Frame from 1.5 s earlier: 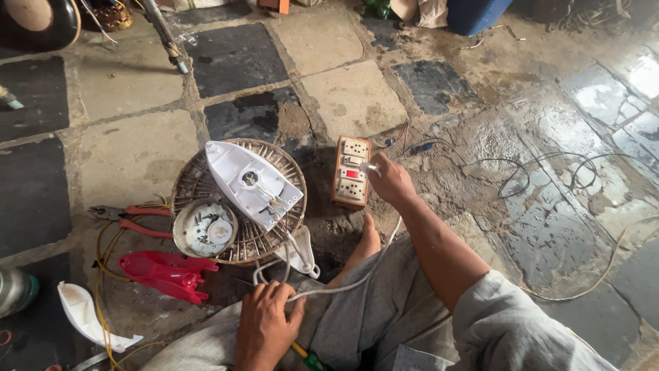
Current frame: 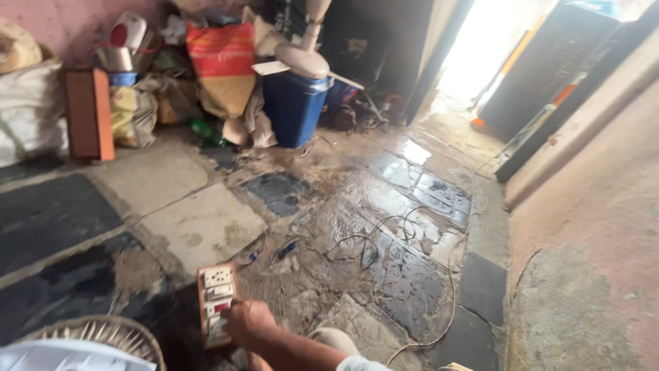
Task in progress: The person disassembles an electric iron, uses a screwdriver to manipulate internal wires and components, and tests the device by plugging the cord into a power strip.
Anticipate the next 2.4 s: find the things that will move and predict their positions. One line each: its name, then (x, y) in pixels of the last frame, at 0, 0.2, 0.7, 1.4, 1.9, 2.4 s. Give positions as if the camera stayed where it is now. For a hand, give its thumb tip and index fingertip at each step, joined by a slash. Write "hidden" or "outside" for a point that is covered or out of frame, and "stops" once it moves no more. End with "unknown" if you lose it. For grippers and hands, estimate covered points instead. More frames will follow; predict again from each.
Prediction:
white power cord with plug: (227, 313) (227, 314) (228, 317) (214, 367) outside outside
left hand: (246, 312)/(239, 318) (248, 313)/(244, 320) outside outside outside outside
right hand: (220, 329)/(220, 318) (219, 332)/(220, 322) (234, 326)/(234, 319) (219, 363)/(219, 350) outside outside

